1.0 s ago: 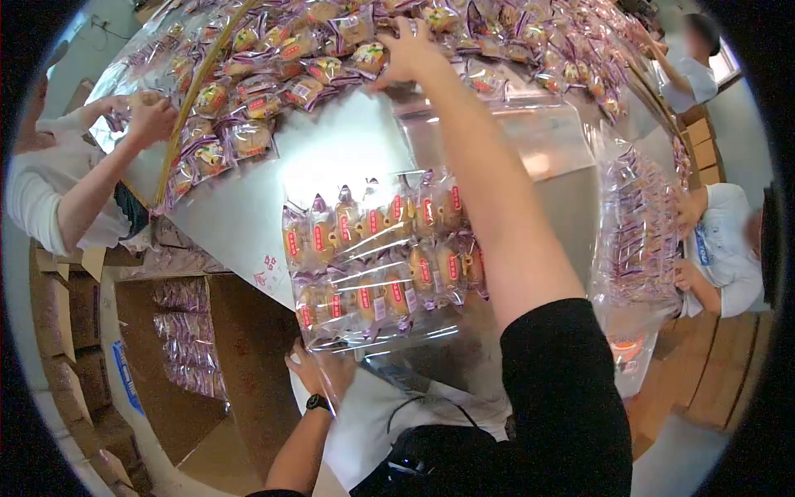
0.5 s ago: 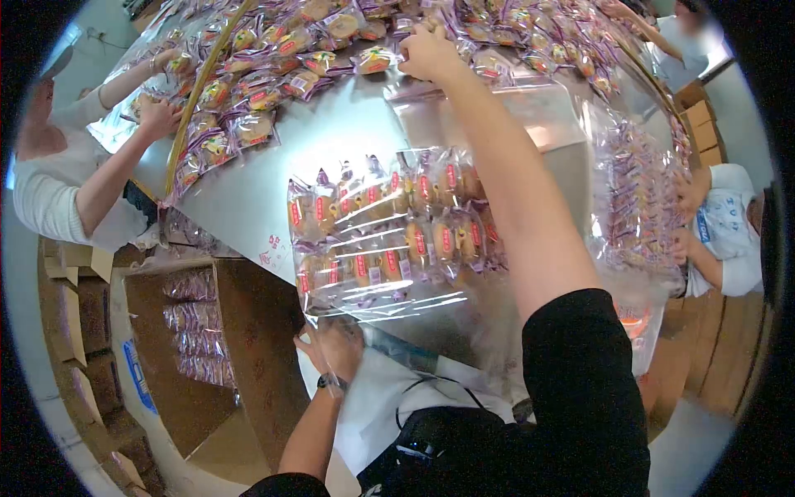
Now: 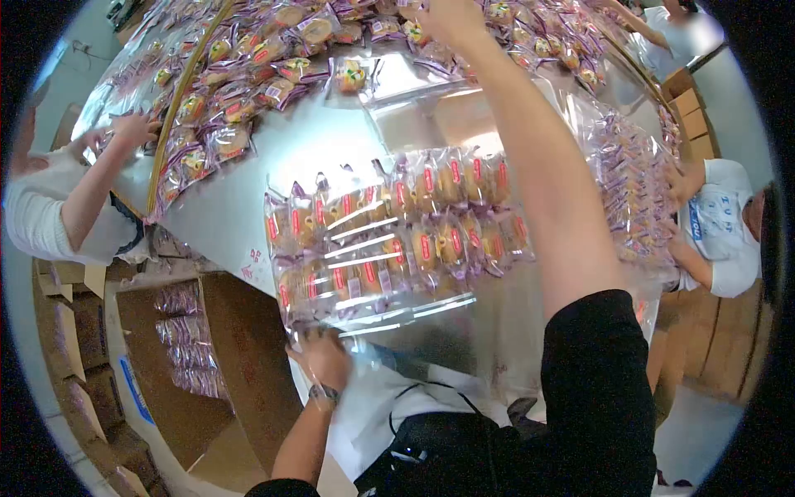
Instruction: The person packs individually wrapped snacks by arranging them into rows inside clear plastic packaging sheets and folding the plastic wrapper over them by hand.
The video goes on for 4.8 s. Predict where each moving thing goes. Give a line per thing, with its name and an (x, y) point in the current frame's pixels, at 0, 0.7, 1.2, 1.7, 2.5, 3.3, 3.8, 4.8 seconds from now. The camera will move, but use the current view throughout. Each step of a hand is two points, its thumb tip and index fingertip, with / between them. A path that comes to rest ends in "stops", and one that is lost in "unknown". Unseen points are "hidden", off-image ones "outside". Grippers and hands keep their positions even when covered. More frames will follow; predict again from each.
clear plastic bag with rows of snacks: (397, 255) (397, 255) (397, 255) (397, 255) (397, 255) (397, 255) (397, 255) (436, 426)
purple-edged wrapped snack cake: hidden hidden hidden hidden hidden (444, 60) (558, 156) (495, 456)
purple-edged wrapped snack cake: hidden hidden hidden hidden hidden hidden (612, 200) (539, 467)
left hand: (344, 344)/(331, 335) (351, 359)/(338, 349) (353, 357)/(341, 347) (351, 348)/(332, 334) (348, 336)/(338, 325) (354, 342)/(338, 332) (368, 339)/(347, 326) (436, 490)/(428, 494)
right hand: (412, 7)/outside (396, 39)/outside (401, 49)/(410, 3) (412, 37)/(409, 4) (430, 50)/(437, 16) (469, 32)/(470, 25) (605, 173)/(584, 125) (528, 466)/(519, 443)

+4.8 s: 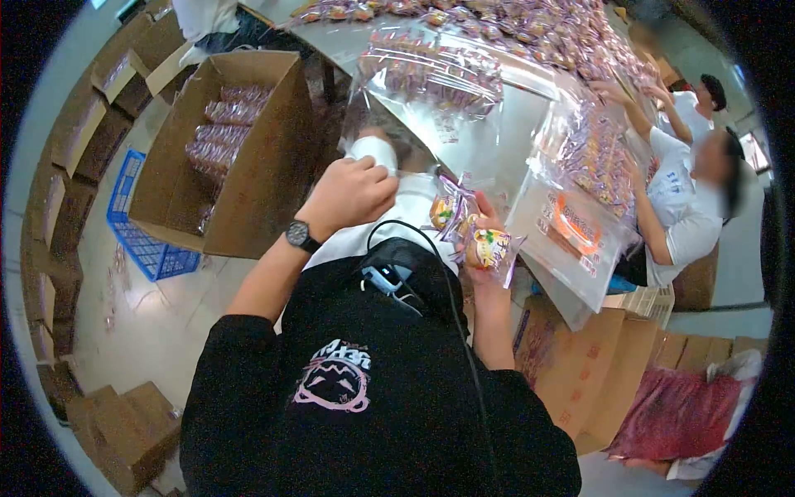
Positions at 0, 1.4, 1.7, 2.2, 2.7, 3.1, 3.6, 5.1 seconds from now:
clear plastic bag with rows of snacks: (425, 99) (439, 96) (442, 94) (439, 105) (441, 111) stops
purple-edged wrapped snack cake: (448, 209) (433, 160) (434, 146) (435, 124) (443, 130) (453, 138) (435, 118) (407, 127)
purple-edged wrapped snack cake: (489, 247) (484, 205) (467, 186) (478, 137) (494, 129) stops
left hand: (390, 195)/(382, 191) (399, 100)/(403, 93) (403, 100)/(405, 91) (394, 119)/(395, 105) (369, 169)/(363, 155) (370, 165)/(367, 156) (353, 140)/(354, 139) (385, 141)/(386, 137)
right hand: (480, 221)/(473, 189) (447, 146)/(449, 137) (436, 128)/(439, 108) (441, 101)/(471, 87) (461, 119)/(479, 106) (455, 143)/(470, 130) (426, 120)/(436, 103) (414, 135)/(426, 112)

